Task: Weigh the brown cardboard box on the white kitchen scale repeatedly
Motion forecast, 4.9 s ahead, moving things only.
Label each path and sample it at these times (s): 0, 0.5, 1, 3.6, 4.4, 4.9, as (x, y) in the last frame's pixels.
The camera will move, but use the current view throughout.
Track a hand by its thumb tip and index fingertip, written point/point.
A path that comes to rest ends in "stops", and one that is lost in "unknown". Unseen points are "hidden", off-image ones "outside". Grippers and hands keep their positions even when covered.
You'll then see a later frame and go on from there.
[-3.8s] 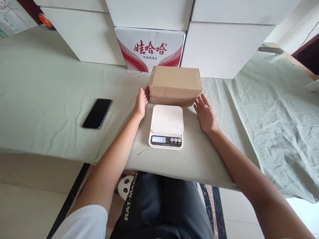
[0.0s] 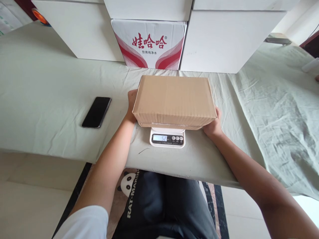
right hand: (202, 110)/(203, 113) (205, 104)/(208, 113) stops

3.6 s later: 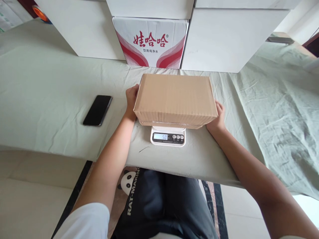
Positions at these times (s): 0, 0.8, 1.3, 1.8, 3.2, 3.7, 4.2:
brown cardboard box: (176, 100) (176, 100) (176, 100) (178, 73) (176, 82) (176, 82) (186, 66)
right hand: (207, 102)/(211, 110) (207, 100)/(210, 110) (208, 101)/(209, 111) (210, 96)/(196, 81) (200, 91)/(197, 82) (201, 92)/(199, 82) unknown

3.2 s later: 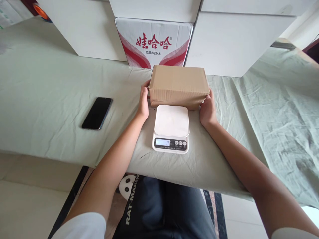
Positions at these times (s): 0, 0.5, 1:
brown cardboard box: (179, 86) (179, 86) (192, 72)
left hand: (143, 87)/(153, 83) (144, 87)/(152, 83) (137, 81)/(150, 78)

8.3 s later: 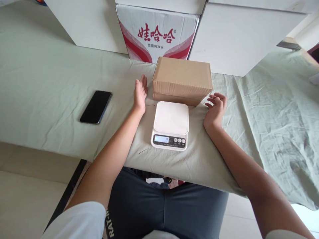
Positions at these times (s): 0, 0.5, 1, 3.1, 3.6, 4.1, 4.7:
brown cardboard box: (182, 80) (182, 80) (182, 80) (184, 101) stops
left hand: (135, 79)/(145, 73) (135, 78)/(146, 73) (136, 76)/(147, 73) (142, 77)/(136, 94) (141, 77)/(136, 94) (140, 74)/(134, 94) (129, 74)/(126, 92)

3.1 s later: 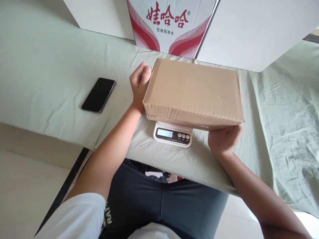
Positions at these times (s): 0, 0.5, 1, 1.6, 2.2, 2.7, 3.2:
brown cardboard box: (194, 94) (193, 94) (194, 93) (192, 93) (196, 77) (189, 69) (190, 69)
left hand: (150, 61)/(142, 83) (149, 60)/(141, 82) (147, 57)/(139, 82) (135, 60)/(131, 81) (141, 57)/(144, 79) (150, 66)/(160, 69) (145, 63)/(159, 66)

